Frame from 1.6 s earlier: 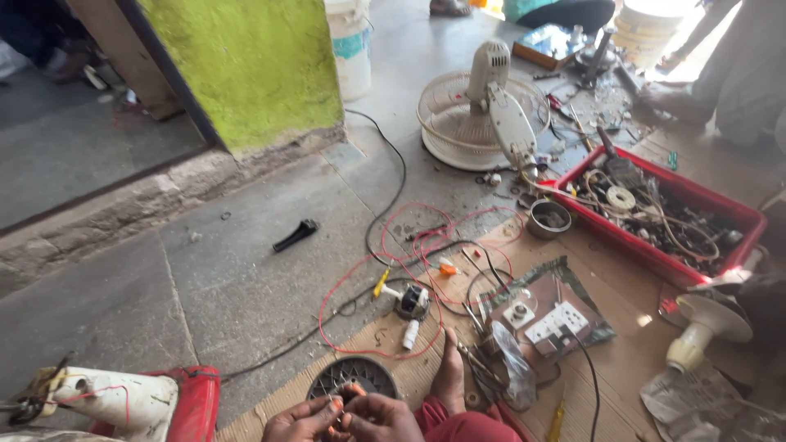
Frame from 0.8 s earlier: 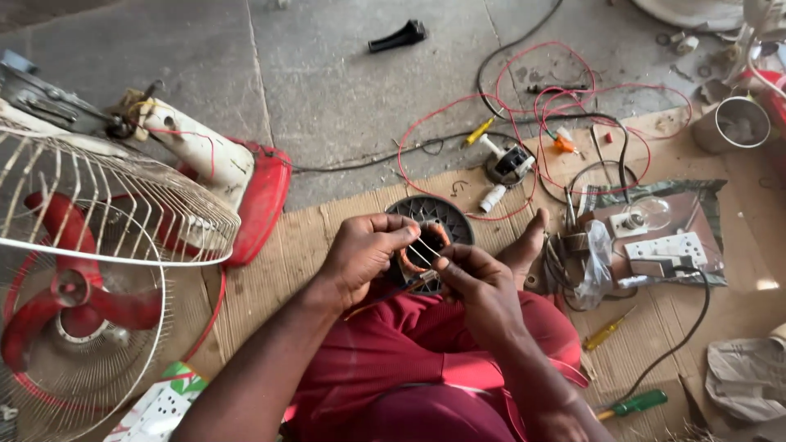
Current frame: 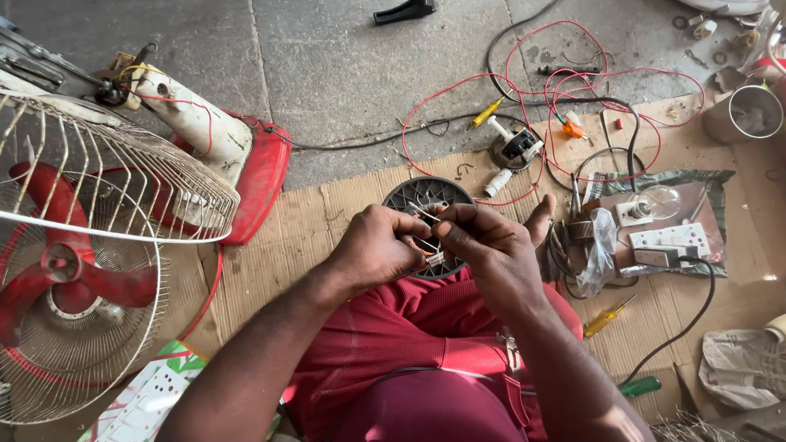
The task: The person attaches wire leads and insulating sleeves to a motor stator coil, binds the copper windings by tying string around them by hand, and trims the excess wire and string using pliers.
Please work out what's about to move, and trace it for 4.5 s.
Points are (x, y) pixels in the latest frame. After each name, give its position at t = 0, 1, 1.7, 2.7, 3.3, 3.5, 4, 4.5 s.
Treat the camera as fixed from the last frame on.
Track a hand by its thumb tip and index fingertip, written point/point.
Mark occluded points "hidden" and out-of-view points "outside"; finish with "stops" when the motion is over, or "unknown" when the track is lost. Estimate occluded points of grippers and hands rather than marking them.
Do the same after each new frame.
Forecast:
motor stator with copper windings: (426, 241) (434, 226) (435, 228) (444, 227) (448, 228) (448, 232) (450, 221) (447, 230)
white binding string: (425, 219) (466, 259) (435, 260) (445, 257) (442, 246) (444, 250) (444, 258) (445, 266)
left hand: (420, 259)/(427, 233) (438, 235)/(429, 240) (434, 235)/(430, 243) (433, 253)/(431, 249) (444, 247)/(431, 247) (445, 248)/(437, 243) (447, 251)/(437, 224) (437, 234)/(428, 242)
right hand: (446, 227)/(438, 220) (502, 265)/(494, 263) (446, 271)/(439, 270) (444, 262)/(441, 262) (445, 264)/(442, 264) (450, 267)/(448, 272) (452, 268)/(449, 270) (454, 277)/(449, 275)

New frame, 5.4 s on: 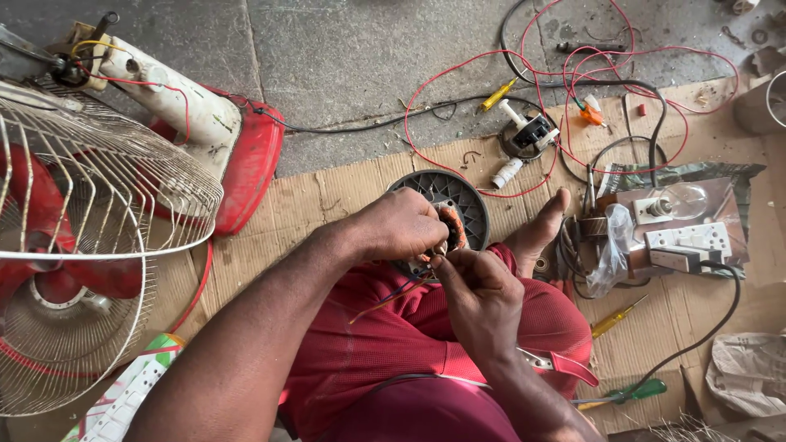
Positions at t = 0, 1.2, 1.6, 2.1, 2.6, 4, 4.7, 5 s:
motor stator with copper windings: (445, 231) (436, 237) (434, 241) (429, 237) (432, 234) (427, 230) (433, 236) (439, 232)
white binding string: (440, 250) (444, 235) (440, 238) (429, 238) (430, 240) (436, 238) (435, 238) (438, 250)
left hand: (436, 236)/(430, 250) (453, 162)/(455, 170) (436, 174)/(438, 168) (434, 284)/(433, 257) (421, 268)/(430, 254) (426, 262)/(432, 254) (430, 186)/(441, 159) (437, 197)/(457, 190)
right hand: (439, 261)/(448, 257) (444, 292)/(451, 282) (449, 296)/(455, 285) (460, 267)/(447, 242) (464, 267)/(452, 250) (446, 269)/(447, 255) (430, 277)/(440, 267) (438, 287)/(436, 279)

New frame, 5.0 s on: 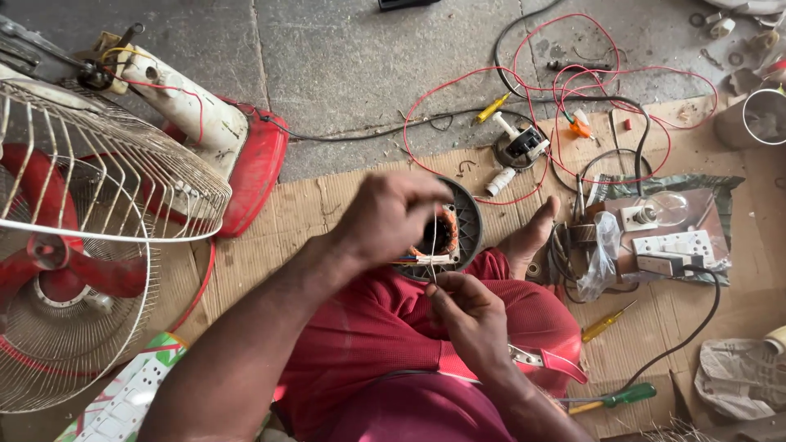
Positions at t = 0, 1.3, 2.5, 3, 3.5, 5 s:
motor stator with copper windings: (435, 235) (437, 233) (431, 142) (443, 156) (466, 162) (609, 202)
white binding string: (434, 252) (437, 220) hidden (436, 147) (416, 141) (385, 123)
left hand: (433, 200)/(452, 194) (440, 166)/(448, 190) (434, 138)/(437, 135) (416, 138)/(422, 155) (379, 153)/(382, 154) (307, 115)/(304, 99)
right hand: (433, 288)/(431, 281) (439, 276)/(435, 272) (445, 333)/(442, 326) (472, 266)/(467, 263) (453, 166)/(493, 166) (590, 236)/(596, 197)

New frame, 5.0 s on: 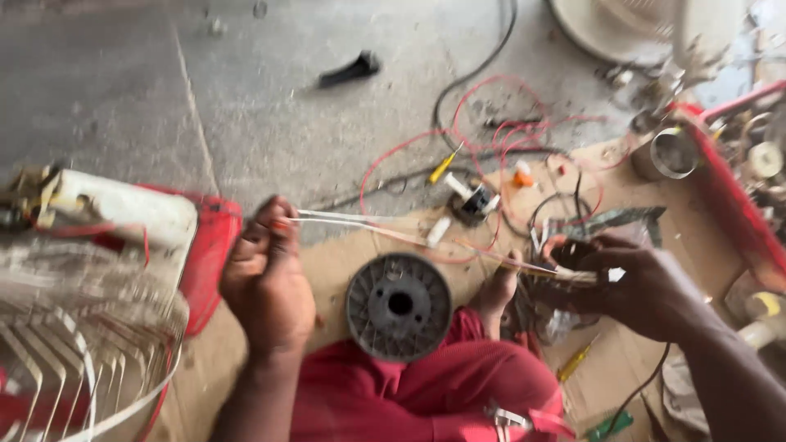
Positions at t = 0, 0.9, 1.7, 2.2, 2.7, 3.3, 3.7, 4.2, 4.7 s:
motor stator with copper windings: (574, 270) (406, 320) (418, 318) (420, 324) (420, 324) (420, 324) (418, 320) (417, 308) (417, 306)
white binding string: (356, 221) (273, 408) (289, 422) (293, 420) (291, 413) (301, 424) (310, 390) (298, 392) (293, 391)
left hand: (278, 231)/(273, 216) outside/(325, 416) (425, 356)/(427, 337) (417, 375)/(412, 364) (421, 376)/(401, 357) (424, 372)/(429, 382) (421, 346)/(425, 360) (413, 314)/(419, 320) (425, 316)/(419, 320)
right hand: (561, 300)/(559, 260) (425, 355)/(419, 325) (444, 350)/(441, 345) (463, 352)/(470, 341) (440, 366)/(433, 363) (456, 360)/(448, 348) (460, 342)/(451, 339) (451, 334)/(447, 331) (466, 331)/(466, 321)

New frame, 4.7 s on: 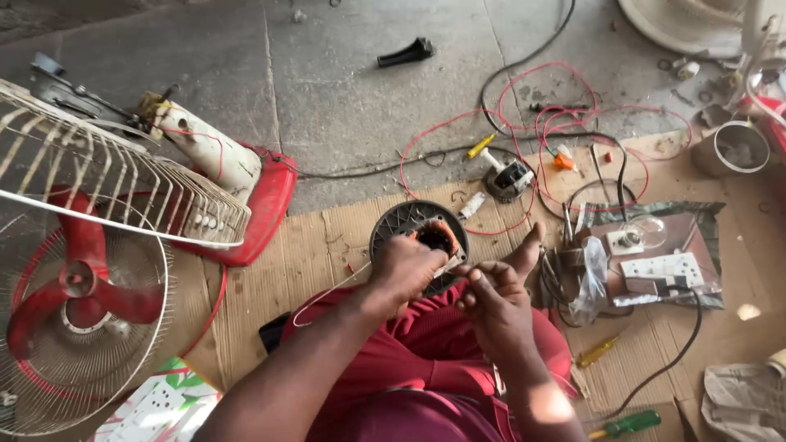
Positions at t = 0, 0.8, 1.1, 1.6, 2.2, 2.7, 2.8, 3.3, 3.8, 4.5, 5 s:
motor stator with copper windings: (434, 242) (435, 247) (433, 249) (436, 249) (439, 246) (428, 255) (428, 252) (427, 238) (426, 244) (428, 246) (423, 262)
white binding string: (322, 298) (327, 296) (327, 298) (446, 280) (440, 277) (434, 274) (434, 272) (329, 287) (362, 272) hidden hidden
left hand: (442, 255)/(436, 261) (442, 286)/(435, 273) (423, 276)/(428, 276) (423, 265)/(421, 261) (441, 265)/(441, 265) (422, 273)/(427, 284) (419, 265)/(425, 275) (419, 253)/(424, 262) (423, 260)/(430, 266) (439, 271)/(428, 266) (426, 280)/(424, 289)
right hand: (478, 274)/(479, 266) (452, 292)/(443, 280) (450, 293)/(441, 292) (455, 299)/(454, 300) (472, 288)/(465, 281) (463, 274)/(456, 274) (461, 275)/(457, 275) (463, 270)/(459, 267) (453, 285)/(454, 278) (444, 262)/(442, 258) (463, 268)/(449, 257)

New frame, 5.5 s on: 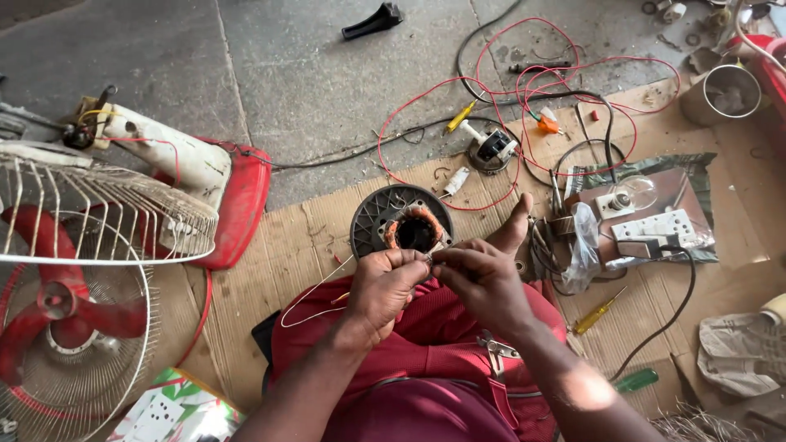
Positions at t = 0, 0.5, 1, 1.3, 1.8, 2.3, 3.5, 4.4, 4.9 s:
red-handled cutting pliers: (500, 365) (500, 365) (500, 365) (500, 365) (500, 365) (500, 365) (520, 353) (395, 332) (379, 324)
left hand: (424, 265)/(430, 267) (423, 268)/(429, 267) (413, 269)/(417, 278) (413, 279)/(412, 287) (402, 270)/(407, 269) (421, 267)/(425, 271) (405, 281)/(400, 276) stops
right hand: (439, 272)/(436, 254) (444, 270)/(440, 260) (455, 268)/(450, 263) (444, 267)/(438, 266) (444, 270)/(437, 269) (436, 295)/(435, 282) (543, 369)/(543, 331) (413, 378)/(417, 343) (402, 363)/(398, 322)

